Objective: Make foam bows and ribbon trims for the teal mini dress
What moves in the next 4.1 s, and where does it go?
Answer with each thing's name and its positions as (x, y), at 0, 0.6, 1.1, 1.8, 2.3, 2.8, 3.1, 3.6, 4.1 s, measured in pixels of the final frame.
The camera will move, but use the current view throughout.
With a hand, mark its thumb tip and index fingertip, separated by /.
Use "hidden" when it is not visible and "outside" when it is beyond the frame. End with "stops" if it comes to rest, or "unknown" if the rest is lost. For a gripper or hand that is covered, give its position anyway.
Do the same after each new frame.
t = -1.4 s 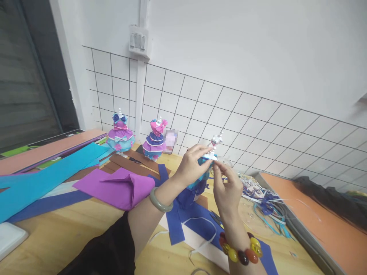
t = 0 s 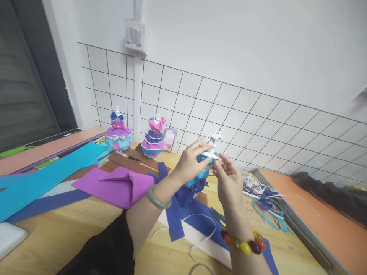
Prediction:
small white foam bow: (211, 154) (212, 155) (212, 155) (211, 155) (210, 154) (210, 152) (210, 152) (217, 155) (220, 158)
left hand: (212, 157)/(217, 146) (211, 158)/(217, 146) (213, 159)/(218, 147) (211, 158)/(216, 147) (208, 155)/(216, 146) (205, 152)/(211, 144) (203, 149)/(207, 141) (216, 157)/(217, 143) (217, 159)/(219, 142)
right hand: (217, 163)/(220, 155) (217, 163)/(220, 154) (217, 162)/(220, 154) (218, 162)/(219, 154) (217, 162)/(220, 154) (218, 162)/(219, 155) (218, 162)/(219, 155) (228, 162)/(226, 155) (230, 161)/(228, 164)

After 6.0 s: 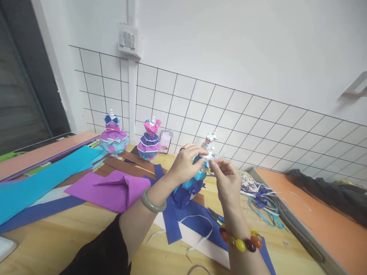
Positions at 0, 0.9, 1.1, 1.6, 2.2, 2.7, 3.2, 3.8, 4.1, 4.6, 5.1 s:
left hand: (204, 159)/(210, 156) (203, 159)/(209, 154) (204, 158)/(209, 153) (203, 159)/(209, 153) (203, 157)/(208, 152) (203, 157)/(209, 150) (202, 157)/(208, 150) (202, 156)/(208, 150) (200, 155)/(206, 149) (200, 155)/(205, 148) (197, 150)/(201, 143)
right hand: (213, 163)/(214, 163) (212, 162)/(221, 152) (213, 162)/(223, 152) (213, 162)/(223, 152) (212, 162)/(221, 152) (213, 162)/(221, 152) (213, 162)/(221, 152) (213, 162)/(221, 152) (214, 162)/(220, 152) (216, 162)/(220, 154) (223, 160)/(225, 152)

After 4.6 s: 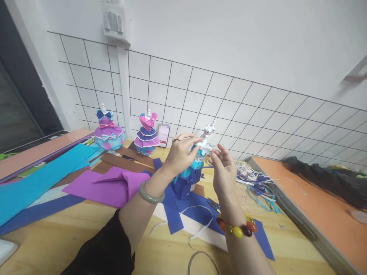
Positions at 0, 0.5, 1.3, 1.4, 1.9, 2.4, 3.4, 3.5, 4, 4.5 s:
teal mini dress on mannequin: (192, 171) (192, 171) (207, 166) (212, 166) (223, 166) (221, 168) (219, 164) (219, 164) (219, 164) (225, 165)
left hand: (199, 147)/(204, 140) (195, 143)/(199, 135) (177, 132)/(182, 125) (178, 132)/(182, 126) (179, 133)/(184, 128) (182, 135)/(187, 131) (186, 138)/(192, 135) (186, 138)/(192, 135) (186, 138)/(193, 135) (188, 138)/(190, 130)
right hand: (215, 154)/(219, 145) (223, 152)/(224, 144) (226, 137)/(224, 142) (231, 138)/(228, 143) (239, 141)/(236, 144) (238, 141)/(236, 145) (238, 140)/(234, 143) (238, 140)/(234, 143) (237, 141)/(235, 142) (243, 144)/(243, 138)

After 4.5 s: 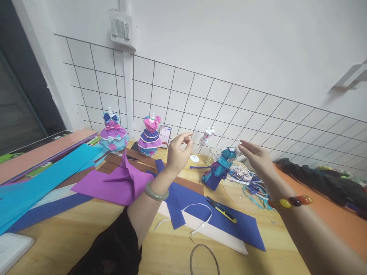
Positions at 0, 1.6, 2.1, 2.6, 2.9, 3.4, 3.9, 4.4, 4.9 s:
thin roll of double-sided tape: (204, 264) (204, 264) (204, 264) (204, 264) (204, 264) (204, 264) (208, 259) (212, 259) (214, 247)
left hand: (192, 142)/(193, 134) (194, 186)/(194, 189) (220, 197)/(214, 201) (221, 201)/(219, 203) (219, 199)/(223, 198) (217, 181)/(216, 182) (211, 172)/(211, 173) (209, 170)/(209, 170) (198, 159)/(199, 157)
right hand: (240, 147)/(240, 142) (206, 205)/(203, 204) (222, 203)/(219, 200) (221, 201)/(219, 196) (221, 199)/(217, 194) (209, 209)/(205, 205) (210, 209)/(206, 212) (214, 207)/(209, 209) (219, 200)/(216, 206)

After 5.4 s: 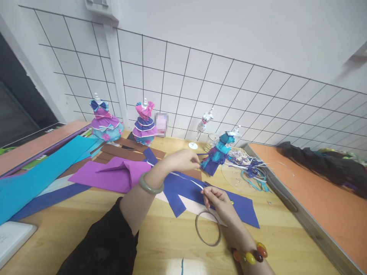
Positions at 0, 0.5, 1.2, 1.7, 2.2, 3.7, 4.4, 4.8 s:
thin roll of double-sided tape: (208, 228) (206, 227) (199, 221) (205, 219) (220, 222) (221, 210) (228, 208) (223, 208)
left hand: (198, 167)/(198, 167) (201, 184)/(206, 186) (197, 176)/(204, 173) (190, 169)/(197, 167) (210, 187)/(216, 187) (214, 195)/(216, 196) stops
right hand: (205, 190)/(203, 196) (209, 188)/(202, 189) (196, 203)/(194, 206) (204, 200)/(199, 202) (209, 205)/(203, 203) (225, 201)/(219, 200) (216, 203)/(210, 201) (214, 204)/(207, 197)

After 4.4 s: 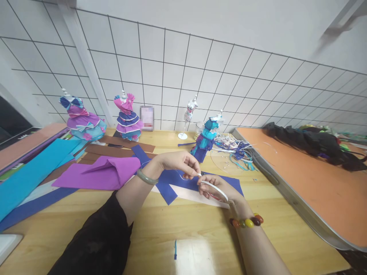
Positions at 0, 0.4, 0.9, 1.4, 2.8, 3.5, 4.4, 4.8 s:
thin roll of double-sided tape: (214, 189) (210, 191) (197, 181) (192, 178) (194, 179) (192, 179) (194, 174) (194, 174)
black and yellow thread snips: (207, 178) (207, 178) (207, 178) (207, 178) (207, 178) (207, 178) (206, 173) (212, 170)
left hand: (196, 176)/(199, 177) (196, 179)/(198, 179) (196, 171)/(198, 171) (202, 169)/(202, 169) (207, 170)/(207, 169) (204, 169)/(206, 168) (201, 165)/(204, 162) (200, 166)/(204, 161)
right hand: (202, 187)/(197, 186) (201, 188)/(196, 183) (208, 177)/(205, 174) (216, 168)/(213, 166) (210, 169)/(207, 170) (210, 168)/(207, 166) (212, 175)/(209, 177) (216, 171)/(214, 174)

